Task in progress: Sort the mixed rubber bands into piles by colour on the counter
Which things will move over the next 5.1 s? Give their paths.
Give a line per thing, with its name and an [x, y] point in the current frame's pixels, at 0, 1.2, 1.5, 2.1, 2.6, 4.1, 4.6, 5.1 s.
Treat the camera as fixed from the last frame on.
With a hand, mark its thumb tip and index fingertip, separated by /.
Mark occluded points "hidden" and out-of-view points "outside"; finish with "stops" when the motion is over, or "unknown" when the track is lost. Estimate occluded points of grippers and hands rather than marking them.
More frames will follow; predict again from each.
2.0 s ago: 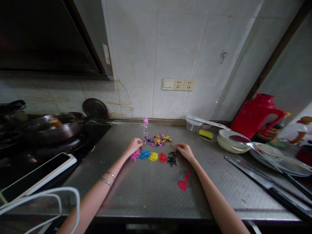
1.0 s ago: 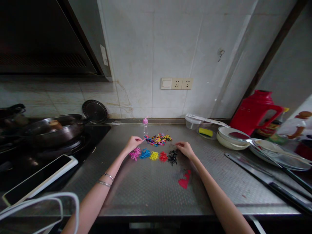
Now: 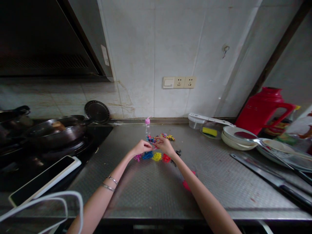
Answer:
pink rubber band: [154, 146] [136, 146] hidden hidden hidden hidden hidden hidden
blue rubber band: hidden hidden hidden [158, 143] [159, 141] [145, 150] [146, 155] hidden
left hand: [153, 150]/[153, 150] [137, 143]/[137, 146] stops
right hand: [155, 144]/[154, 139] [166, 145]/[163, 144] [164, 146]/[161, 145] [161, 146]/[157, 145] [162, 143]/[159, 140] [144, 158]/[143, 154] [147, 157]/[145, 155] [152, 151]/[150, 146]

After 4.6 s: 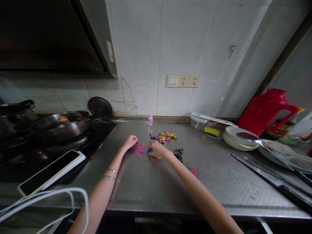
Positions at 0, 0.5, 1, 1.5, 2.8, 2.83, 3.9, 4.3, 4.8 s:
yellow rubber band: hidden [158, 140] [157, 150] [154, 153] hidden hidden hidden hidden hidden
left hand: [138, 140]/[138, 142] [138, 140]/[138, 142] [139, 140]/[140, 142] [143, 148]/[143, 144] [143, 152]/[144, 151] [142, 152]/[144, 151] [142, 150]/[141, 149] [143, 140]/[142, 142] [156, 141]/[154, 141]
right hand: [149, 154]/[148, 152] [155, 148]/[152, 143] [156, 157]/[156, 152] [154, 153]/[154, 150] [156, 146]/[153, 146] [157, 145]/[154, 145] [184, 140]/[183, 139] [183, 142]/[181, 142] [182, 142]/[180, 142]

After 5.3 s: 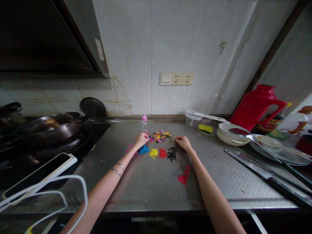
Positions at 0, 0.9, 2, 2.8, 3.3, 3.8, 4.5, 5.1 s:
pink rubber band: [149, 139] [133, 145] hidden hidden hidden hidden hidden hidden
left hand: [148, 139]/[149, 139] [132, 145]/[132, 146] [129, 139]/[130, 138] [128, 139]/[131, 139] [129, 142]/[131, 141] stops
right hand: [176, 140]/[175, 140] [176, 140]/[175, 141] [160, 140]/[161, 141] [144, 141]/[144, 142] [148, 139]/[146, 140] [174, 137]/[172, 137] [170, 133]/[167, 133] [169, 134]/[167, 134]

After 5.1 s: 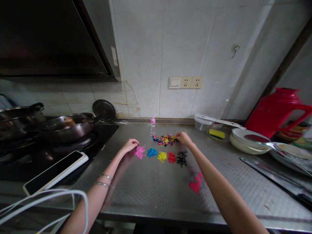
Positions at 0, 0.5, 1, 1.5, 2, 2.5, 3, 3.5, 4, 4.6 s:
red rubber band: [176, 136] [172, 138] [169, 147] hidden hidden hidden hidden hidden hidden hidden
blue rubber band: hidden hidden hidden hidden [153, 138] [152, 138] [153, 138] [153, 149] hidden hidden
left hand: [137, 144]/[140, 144] [137, 145]/[140, 144] [139, 143]/[139, 141] [151, 140]/[151, 140] [153, 139]/[153, 140] [151, 138]/[152, 138] [153, 139]/[153, 139] [153, 151]/[154, 149] [144, 142]/[146, 140] [141, 140]/[143, 140]
right hand: [177, 137]/[176, 137] [173, 140]/[171, 140] [168, 149]/[163, 147] [173, 145]/[169, 142] [173, 144]/[170, 143] [174, 143]/[171, 142] [175, 143]/[173, 143] [178, 143]/[174, 143] [163, 140]/[161, 140] [152, 141]/[150, 139]

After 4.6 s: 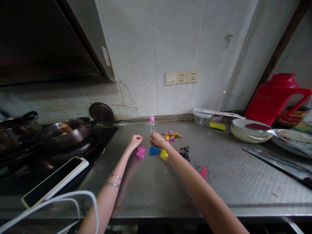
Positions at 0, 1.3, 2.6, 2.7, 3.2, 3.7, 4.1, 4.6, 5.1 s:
red rubber band: hidden hidden [159, 140] [159, 140] [172, 145] hidden hidden hidden hidden
left hand: [141, 140]/[144, 139] [141, 141]/[144, 139] [157, 141]/[158, 142] [157, 142]/[158, 143] [171, 147]/[173, 146] [147, 139]/[149, 137] [140, 139]/[142, 136] [142, 140]/[144, 137] [143, 140]/[144, 138]
right hand: [153, 140]/[150, 138] [191, 141]/[188, 140] [189, 141]/[188, 140] [189, 141]/[188, 140] [189, 141]/[188, 140] [189, 140]/[188, 140] [185, 139]/[183, 138] [181, 137]/[179, 137] [184, 136]/[181, 133]

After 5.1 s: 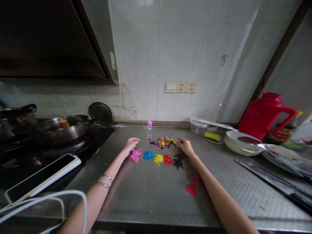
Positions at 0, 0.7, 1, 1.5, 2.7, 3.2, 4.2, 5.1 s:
black rubber band: [177, 140] [177, 146] [180, 146] [175, 158] hidden hidden hidden hidden
left hand: [138, 143]/[140, 141] [138, 144]/[140, 141] [138, 144]/[140, 142] [139, 143]/[141, 141] [144, 144]/[146, 142] [156, 132]/[158, 127] unknown
right hand: [179, 143]/[177, 139] [181, 152]/[176, 149] [181, 146]/[181, 147] [177, 165]/[174, 159] [183, 149]/[185, 153] [184, 148]/[185, 151] stops

